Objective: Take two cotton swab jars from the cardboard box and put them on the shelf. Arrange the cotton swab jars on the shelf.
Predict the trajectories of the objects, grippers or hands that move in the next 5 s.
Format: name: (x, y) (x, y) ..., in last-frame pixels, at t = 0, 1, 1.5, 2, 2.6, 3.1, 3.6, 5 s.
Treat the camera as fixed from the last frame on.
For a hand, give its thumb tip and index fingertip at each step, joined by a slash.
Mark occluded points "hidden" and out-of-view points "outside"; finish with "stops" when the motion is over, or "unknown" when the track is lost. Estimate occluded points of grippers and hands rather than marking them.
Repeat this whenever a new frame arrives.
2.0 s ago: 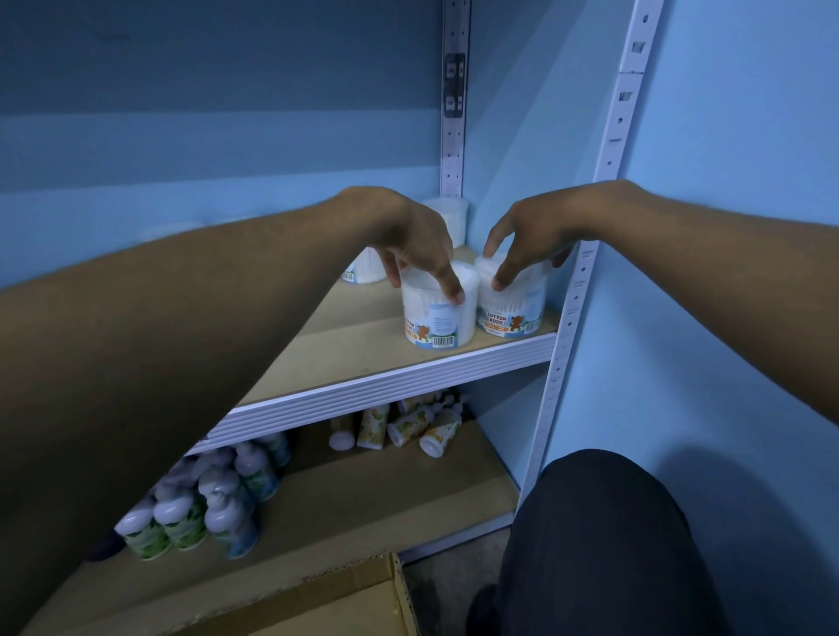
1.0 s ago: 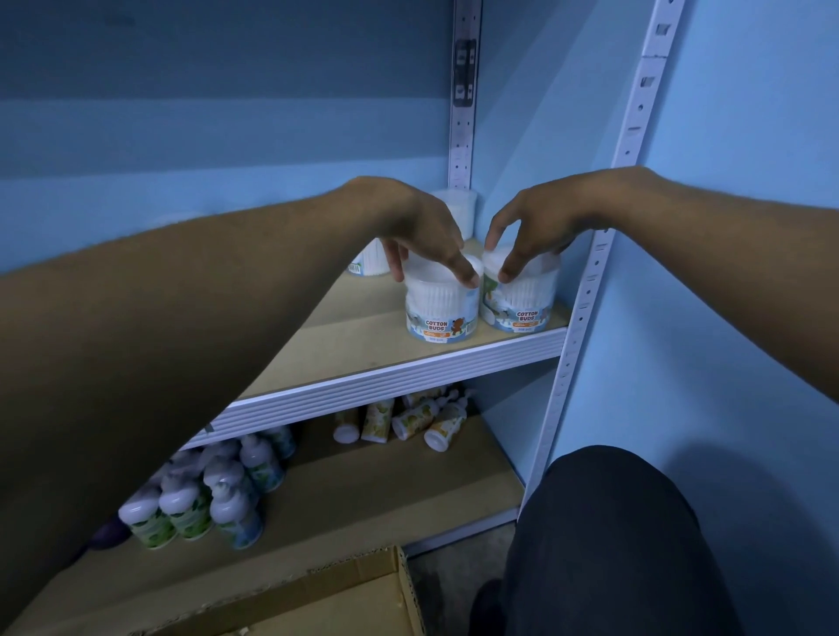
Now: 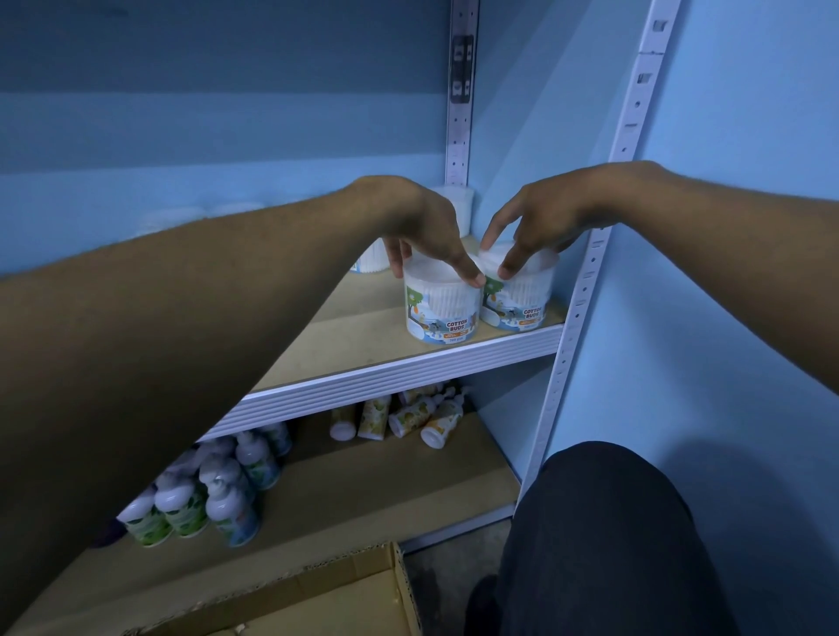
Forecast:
white cotton swab jar: (516, 290) (499, 302) stops
white cotton swab jar: hidden (359, 241) (354, 239) (362, 239) (363, 253) (357, 276) (354, 301) (356, 311)
white cotton swab jar: (371, 256) (371, 256) (300, 246) (305, 246) (302, 260) (288, 286) (273, 313) (270, 322)
left hand: (482, 281)/(446, 257) (380, 253)/(367, 213) (325, 253)/(325, 203) (322, 244)/(326, 206) (321, 262)/(327, 220) (311, 289)/(316, 241) (308, 318)/(302, 261) (302, 294)/(300, 238)
right hand: (500, 271)/(483, 248) (407, 235)/(409, 209) (346, 235)/(346, 205) (331, 233)/(332, 208) (333, 250)/(335, 225) (327, 266)/(325, 237) (323, 304)/(317, 259) (321, 303)/(319, 256)

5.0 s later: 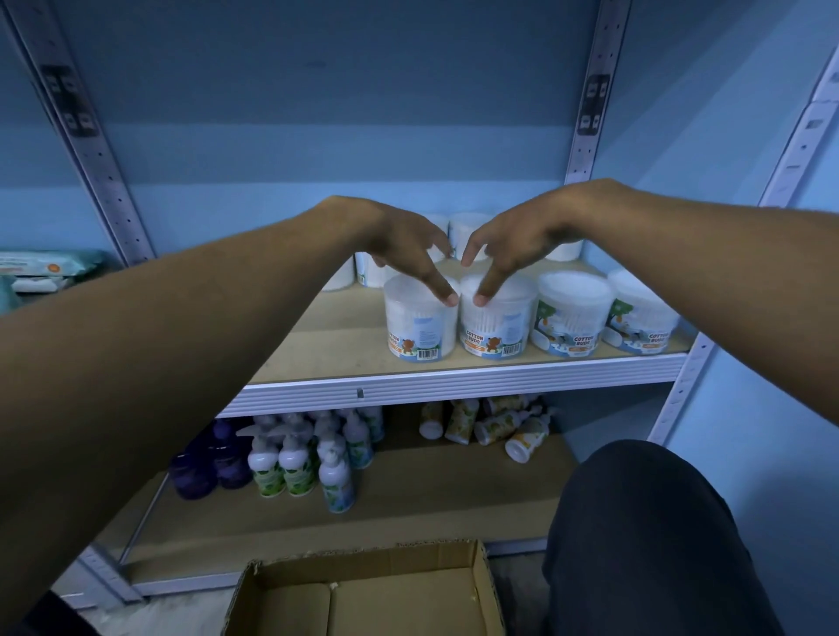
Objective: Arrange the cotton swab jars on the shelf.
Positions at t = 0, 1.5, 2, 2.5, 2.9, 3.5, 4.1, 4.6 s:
white cotton swab jar: (340, 274) (340, 274) (340, 274) (340, 274) (340, 274) (326, 261) (328, 266) (315, 279)
left hand: (459, 296)/(451, 250) (452, 313)/(424, 283) (456, 315)/(419, 284) (436, 276)/(401, 260) (374, 257)/(353, 228) (338, 256)/(336, 228) (346, 254)/(346, 228) (336, 268)/(336, 239)
right hand: (473, 305)/(465, 267) (483, 314)/(467, 278) (485, 315)/(464, 280) (437, 265)/(445, 239) (399, 248)/(407, 225) (353, 240)/(355, 218) (353, 244)/(359, 234) (343, 260)/(350, 243)

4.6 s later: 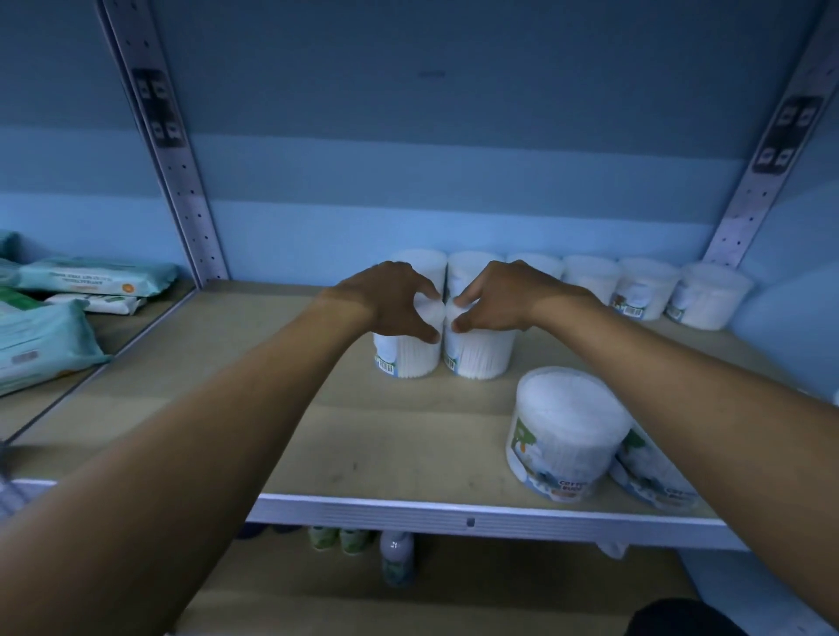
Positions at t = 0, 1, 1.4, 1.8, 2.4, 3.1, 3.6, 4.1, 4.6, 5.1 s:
white cotton swab jar: (480, 340) (459, 441) (461, 459) (460, 451) (460, 448) (460, 432) stops
white cotton swab jar: (408, 338) (364, 413) (359, 421) stops
left hand: (438, 335)/(437, 291) (395, 418)/(406, 350) (379, 430)/(398, 355) (366, 434)/(396, 360) (395, 430)/(389, 347) (394, 430)/(390, 361) (376, 432)/(394, 360) (395, 438)/(383, 363) (389, 425)/(384, 375) (403, 429)/(379, 362)
right hand: (449, 327)/(454, 299) (420, 410)/(426, 372) (416, 430)/(425, 376) (409, 436)/(459, 377) (439, 437)/(415, 368) (449, 439)/(419, 359) (421, 426)/(454, 360) (454, 442)/(426, 363) (431, 436)/(425, 367) (438, 439)/(420, 368)

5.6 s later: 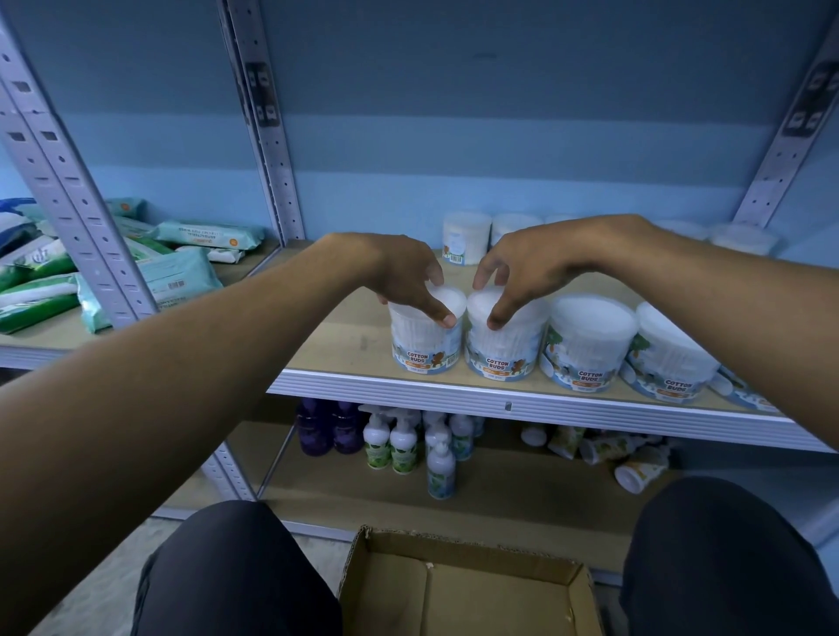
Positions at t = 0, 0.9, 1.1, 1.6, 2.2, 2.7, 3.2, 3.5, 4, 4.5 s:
white cotton swab jar: (514, 232) (514, 232) (514, 232) (513, 232) (513, 237) (512, 239) (510, 251) (508, 261) stops
white cotton swab jar: (465, 239) (465, 239) (465, 239) (468, 235) (467, 240) (465, 244) (456, 260) (451, 271) (447, 270) (442, 271)
left hand: (460, 319)/(439, 287) (465, 265)/(457, 235) (467, 254)/(460, 226) (479, 239)/(474, 204) (485, 234)/(481, 208) (479, 236)/(480, 213) (473, 249)/(472, 227) (470, 256)/(470, 237) (467, 262)/(464, 232) (465, 264)/(454, 237)
right hand: (484, 328)/(474, 289) (517, 262)/(515, 245) (516, 252)/(515, 235) (503, 230)/(507, 204) (498, 234)/(508, 214) (502, 235)/(504, 222) (498, 252)/(499, 237) (494, 265)/(496, 249) (490, 252)/(499, 234) (491, 261)/(490, 248)

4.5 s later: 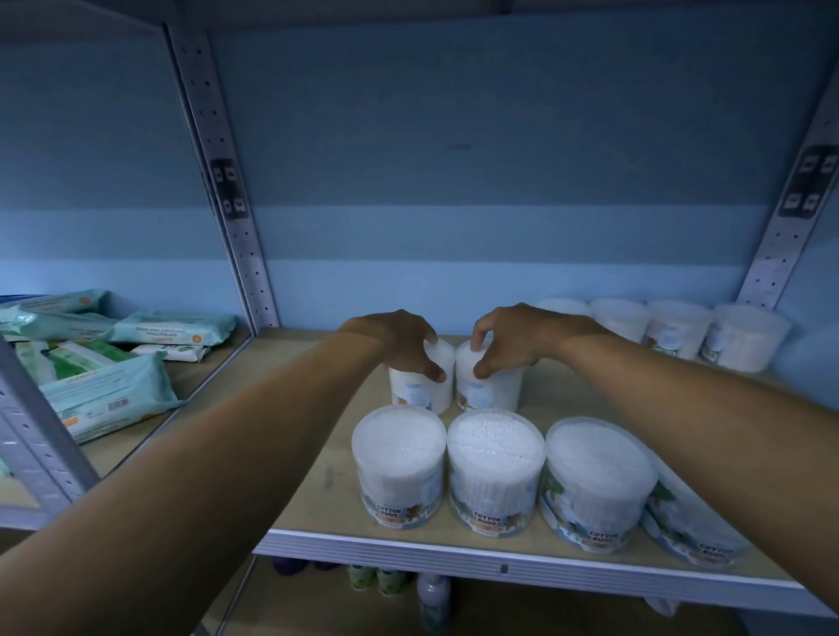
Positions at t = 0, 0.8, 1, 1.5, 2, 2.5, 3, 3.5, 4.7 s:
white cotton swab jar: (489, 376) (487, 377) (487, 376) (487, 375) (487, 376) (487, 375) (486, 379) (487, 387) (496, 399)
left hand: (446, 375)/(435, 336) (442, 376)/(430, 337) (439, 376)/(437, 325) (443, 378)/(439, 328) (434, 375)/(436, 329) (440, 366)/(438, 330) (442, 370)/(436, 340) (441, 384)/(436, 356) (442, 375)/(436, 341)
right hand: (476, 373)/(474, 352) (468, 377)/(473, 350) (461, 368)/(473, 338) (476, 378)/(468, 347) (463, 373)/(470, 345) (469, 368)/(469, 342) (470, 378)/(466, 351) (464, 384)/(462, 368) (497, 360)/(496, 362)

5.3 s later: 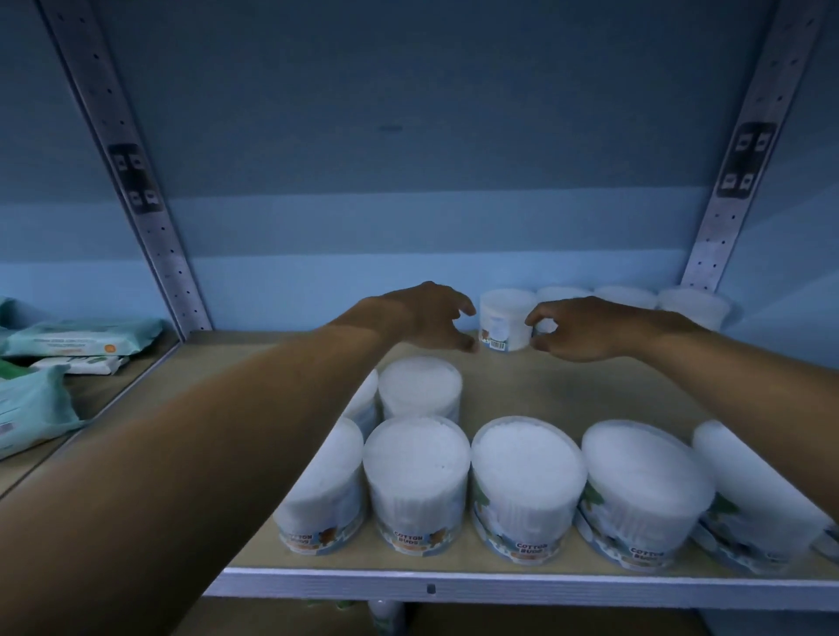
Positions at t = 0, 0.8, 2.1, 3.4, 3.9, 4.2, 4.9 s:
white cotton swab jar: (562, 304) (564, 319) (590, 360) (604, 372) stops
white cotton swab jar: (506, 320) (511, 319) (519, 361) (524, 374) stops
left hand: (479, 343)/(474, 309) (537, 321)/(521, 299) (546, 359)/(536, 319) (561, 366)/(549, 319) (548, 373)/(551, 330) (555, 379)/(541, 332) (530, 378)/(547, 332)
right hand: (533, 340)/(524, 323) (550, 327)/(556, 285) (560, 348)/(568, 321) (584, 359)/(572, 337) (572, 360)/(581, 331) (581, 371)/(572, 339) (574, 365)/(579, 336)

